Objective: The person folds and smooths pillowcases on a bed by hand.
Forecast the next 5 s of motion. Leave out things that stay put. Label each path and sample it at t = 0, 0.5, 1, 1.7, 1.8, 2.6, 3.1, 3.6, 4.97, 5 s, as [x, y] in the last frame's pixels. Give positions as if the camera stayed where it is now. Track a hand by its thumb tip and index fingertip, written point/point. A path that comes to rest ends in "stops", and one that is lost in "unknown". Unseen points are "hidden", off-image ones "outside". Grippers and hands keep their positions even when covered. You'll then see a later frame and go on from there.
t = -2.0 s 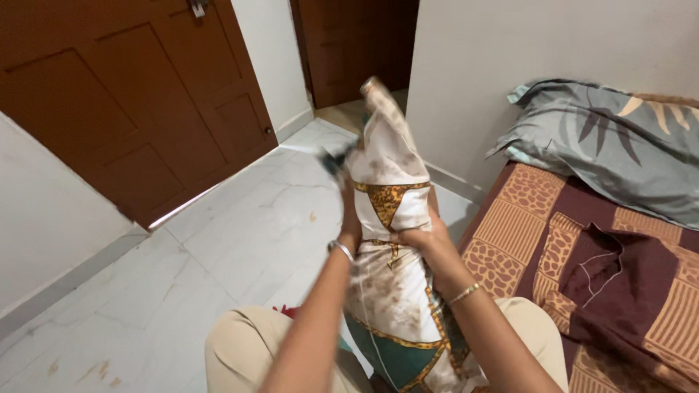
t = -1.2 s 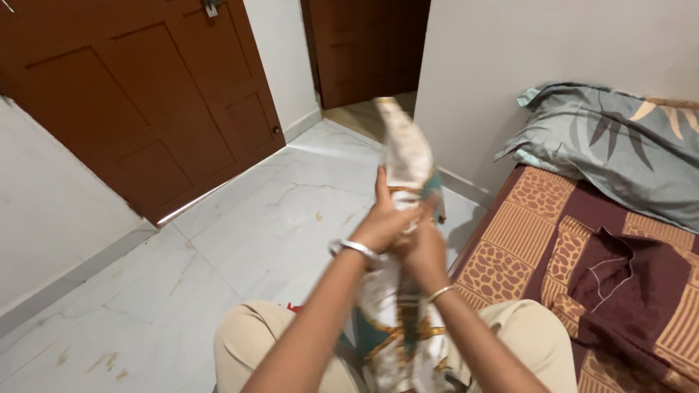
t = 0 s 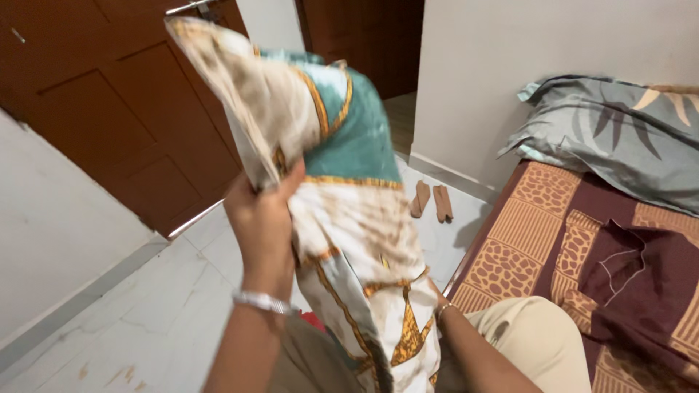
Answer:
pillow in a white, green and gold pillowcase: [352, 227] [440, 231] outside outside outside outside outside outside outside outside
left hand: [302, 165]/[292, 156] [320, 179]/[317, 173] [523, 216]/[522, 209] [616, 272]/[603, 260] [640, 276]/[627, 263] outside [673, 254]/[637, 233] outside outside outside
right hand: [418, 262]/[414, 268] [541, 179]/[540, 184] outside outside outside outside outside outside outside outside

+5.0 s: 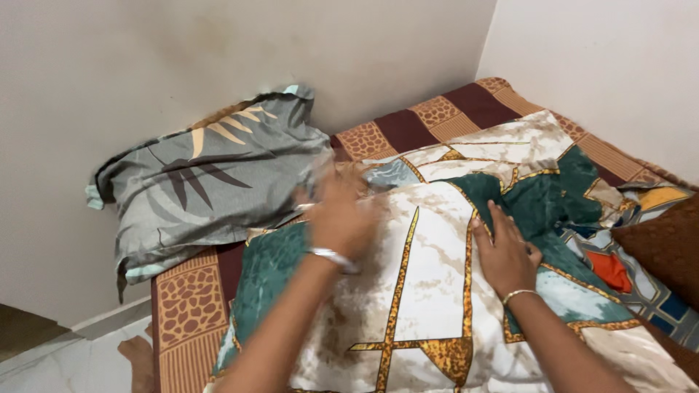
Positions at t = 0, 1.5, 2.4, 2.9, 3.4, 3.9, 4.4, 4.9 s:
pillow in a white, green and gold pillowcase: [424, 284] [414, 274] [411, 270] [413, 280] [415, 282] [410, 288] [410, 287] [405, 280]
left hand: [376, 203]/[352, 172] [326, 225]/[304, 197] [293, 278]/[286, 238] [359, 271]/[345, 238] [356, 276]/[343, 243] [352, 280]/[341, 245] [354, 279]/[342, 242] [260, 258]/[240, 275]
right hand: [474, 221]/[491, 200] [370, 230]/[370, 201] [470, 241]/[481, 220] [495, 265]/[505, 233] [501, 268]/[512, 238] [354, 264]/[355, 229] [464, 241]/[489, 212] [480, 246]/[495, 250]

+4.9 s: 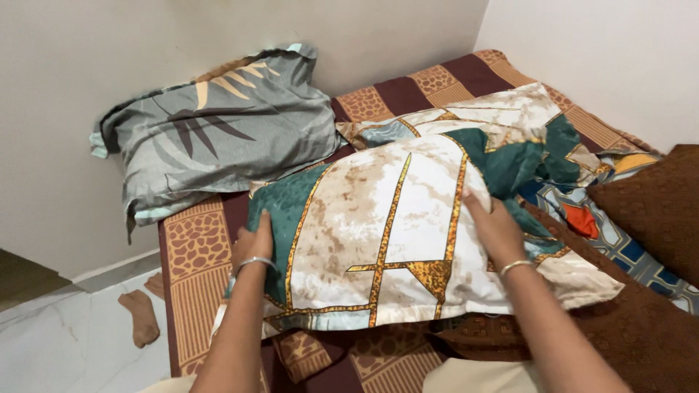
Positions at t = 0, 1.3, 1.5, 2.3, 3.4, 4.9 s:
pillow in a white, green and gold pillowcase: [399, 229] [436, 237] [439, 238] [426, 236] [427, 235] [418, 232]
left hand: [266, 211]/[245, 230] [375, 220]/[363, 190] [377, 218]/[364, 187] [406, 114]/[365, 66] [383, 193]/[363, 170] [467, 151]/[445, 160]
right hand: [465, 195]/[478, 204] [504, 129]/[502, 100] [425, 210]/[426, 180] [417, 213]/[418, 183] [434, 179]/[439, 161] [499, 185]/[498, 168]

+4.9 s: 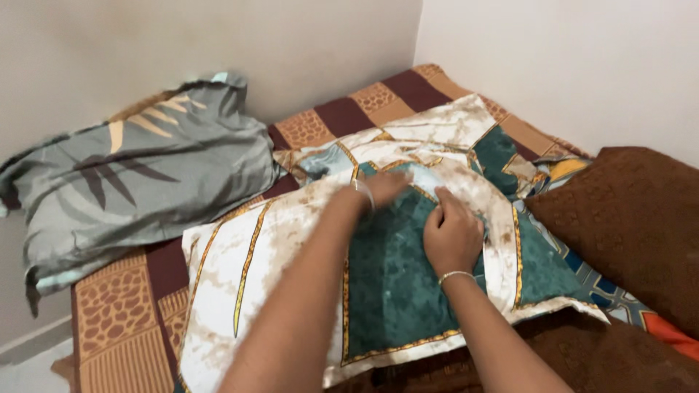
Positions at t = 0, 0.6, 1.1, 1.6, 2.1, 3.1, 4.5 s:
pillow in a white, green and gold pillowcase: [366, 267] [366, 262] [365, 274] [366, 270] [363, 260] [350, 280] [362, 280]
left hand: [408, 179]/[391, 188] [358, 189]/[346, 170] [320, 225]/[303, 206] [188, 262]/[175, 220] [265, 238]/[251, 224] [283, 286]/[263, 255] [374, 264]/[360, 226]
right hand: [439, 213]/[437, 196] [440, 207]/[440, 188] [443, 213]/[441, 197] [445, 213]/[442, 197] [445, 213]/[443, 197] [323, 249]/[325, 227] [409, 246]/[412, 210]

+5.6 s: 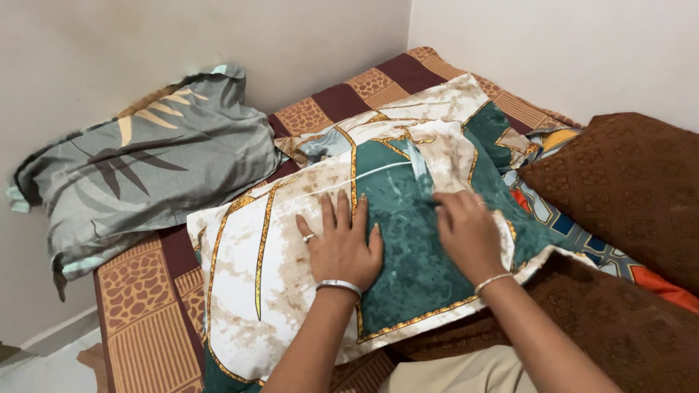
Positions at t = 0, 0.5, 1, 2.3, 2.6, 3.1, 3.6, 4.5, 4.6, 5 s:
pillow in a white, green and gold pillowcase: [369, 246] [366, 246] [351, 242] [366, 251] [360, 246] [365, 249] [370, 251] [347, 247] stops
left hand: [375, 229]/[360, 197] [373, 234]/[360, 202] [415, 210]/[408, 178] [401, 136]/[394, 138] [397, 153]/[392, 143] [404, 176]/[398, 148] [397, 150]/[396, 140] [431, 152]/[422, 146] [424, 158]/[422, 135] [431, 157]/[413, 130]
right hand: [438, 209]/[436, 199] [467, 203]/[466, 187] [484, 152]/[467, 135] [480, 258]/[449, 212] [490, 279]/[455, 231] [433, 215]/[437, 180] [434, 218]/[436, 185] [523, 261]/[577, 255] [526, 259]/[559, 250] [521, 261]/[526, 248]

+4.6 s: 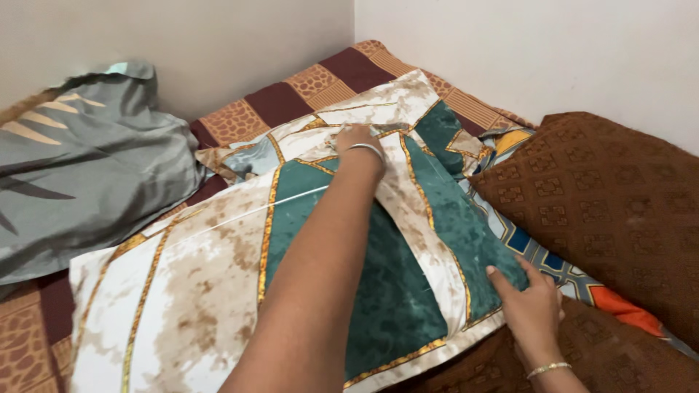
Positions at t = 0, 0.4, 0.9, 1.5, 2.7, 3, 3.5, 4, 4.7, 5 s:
pillow in a white, green and gold pillowcase: [289, 271] [291, 273] [270, 280] [279, 290] [273, 290] [268, 299] [287, 286] [293, 287] [305, 276] [295, 284]
left hand: [377, 165]/[374, 139] [384, 164]/[364, 134] [298, 142]/[306, 107] [329, 114]/[324, 87] [352, 149]/[343, 141] [329, 135]/[320, 138] [410, 201]/[402, 168] [223, 230]/[198, 213] [296, 259]/[275, 223] [216, 298]/[187, 266]
right hand: [489, 272]/[521, 258] [483, 278]/[488, 260] [420, 335]/[385, 299] [412, 363]/[384, 302] [373, 276]/[386, 224] [376, 282]/[389, 233] [383, 269]/[400, 226] [389, 273]/[402, 226] [345, 244]/[356, 201] [336, 260]/[345, 215]

